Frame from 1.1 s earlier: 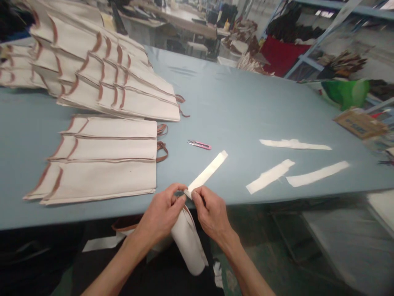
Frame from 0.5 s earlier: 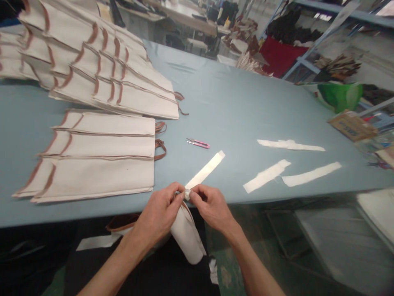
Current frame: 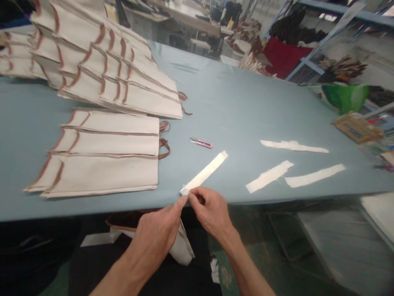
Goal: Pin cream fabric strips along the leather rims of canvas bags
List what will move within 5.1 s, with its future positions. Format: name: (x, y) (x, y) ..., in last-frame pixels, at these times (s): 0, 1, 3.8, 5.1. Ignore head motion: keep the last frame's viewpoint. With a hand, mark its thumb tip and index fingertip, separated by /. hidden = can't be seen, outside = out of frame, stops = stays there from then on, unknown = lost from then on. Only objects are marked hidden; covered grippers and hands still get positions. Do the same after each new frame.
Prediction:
canvas bag with brown leather rim: (175, 242) (174, 243) (136, 234) hidden
short cream fabric strip: (205, 173) (199, 182) (86, 220) (6, 282)
left hand: (173, 213)/(184, 197) (169, 213)/(180, 197) (130, 193)/(138, 186) unknown
right hand: (191, 195)/(188, 201) (209, 179)/(206, 185) (86, 113)/(114, 147) (97, 252)/(8, 276)

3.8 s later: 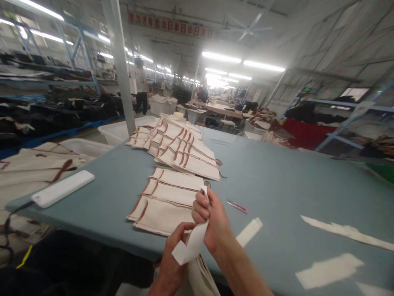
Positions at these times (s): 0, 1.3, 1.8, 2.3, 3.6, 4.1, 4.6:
canvas bag with brown leather rim: (197, 278) hidden outside outside outside outside outside
short cream fabric strip: (193, 242) (178, 258) (189, 267) (190, 284) outside outside outside
right hand: (202, 183)/(208, 201) (203, 264)/(189, 252) (195, 269)/(186, 266) (189, 272)/outside (178, 291)/outside (176, 293)/outside (175, 291)/outside

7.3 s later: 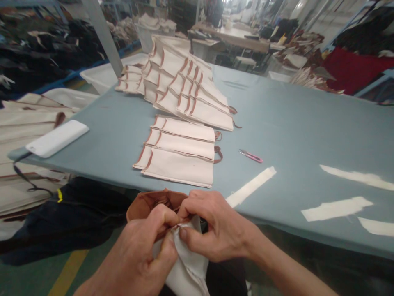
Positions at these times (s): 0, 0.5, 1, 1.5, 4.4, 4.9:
canvas bag with brown leather rim: (182, 255) (181, 263) (178, 264) (183, 261) hidden outside
short cream fabric strip: (182, 242) (185, 263) (188, 259) (192, 259) hidden (14, 208)
left hand: (169, 229)/(177, 238) (167, 242)/(185, 239) (161, 246)/(176, 245) (189, 229)/(173, 258) outside outside
right hand: (187, 231)/(188, 233) (186, 246)/(185, 244) (193, 243)/(192, 249) (193, 235)/(198, 245) unknown

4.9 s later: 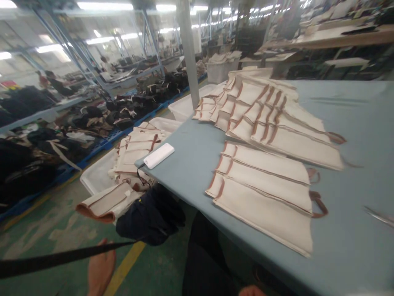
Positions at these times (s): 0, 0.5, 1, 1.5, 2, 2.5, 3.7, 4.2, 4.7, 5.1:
canvas bag with brown leather rim: (262, 211) (262, 211) (250, 198) (269, 186) (274, 183) (285, 188) (267, 127) outside outside outside

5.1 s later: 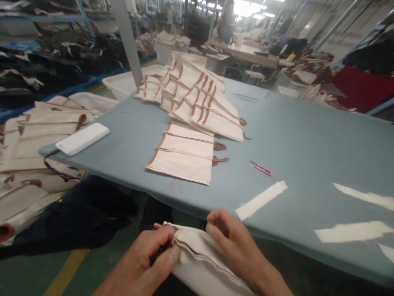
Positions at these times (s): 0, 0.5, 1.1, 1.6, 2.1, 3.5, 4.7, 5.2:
canvas bag with brown leather rim: (200, 261) (207, 255) (202, 252) (198, 249) (198, 238) (221, 238) (222, 242) (223, 246)
left hand: (177, 248)/(177, 266) (198, 234)/(195, 254) (203, 235)/(197, 254) (200, 227)/(199, 249) (199, 226)/(202, 248) (230, 220)/(222, 233) (233, 217)/(236, 211) (231, 215)/(234, 211)
right hand: (205, 232)/(207, 234) (201, 239)/(204, 238) (198, 233)/(206, 236) (199, 235)/(204, 244) (218, 239)/(211, 246) (246, 214)/(241, 217) (243, 206)/(244, 215) (244, 210)/(248, 218)

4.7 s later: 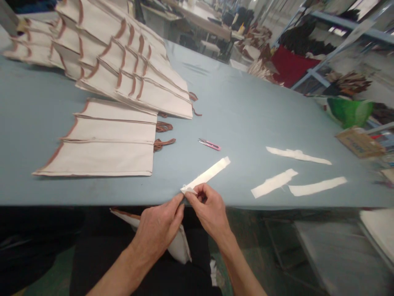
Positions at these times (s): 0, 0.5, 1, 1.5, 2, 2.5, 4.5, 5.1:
canvas bag with brown leather rim: (166, 237) (168, 240) (169, 240) (169, 238) (170, 238) (167, 238) (111, 272) (103, 276)
short cream fabric strip: (206, 175) (204, 178) (198, 187) (235, 156) (249, 144) hidden (118, 233) (123, 244)
long cream fabric strip: (206, 175) (206, 175) (206, 175) (196, 183) (203, 177) (198, 175) (190, 180) (190, 180)
left hand: (179, 206)/(183, 197) (177, 204)/(182, 198) (178, 206)/(181, 198) (175, 206)/(180, 198) (175, 206)/(180, 197) (174, 207)/(181, 197) (124, 240)/(144, 232) (111, 253)/(118, 262)
right hand: (188, 191)/(190, 199) (188, 196)/(193, 202) (203, 182)/(201, 190) (253, 142)/(253, 149) (268, 128)/(272, 126) unknown

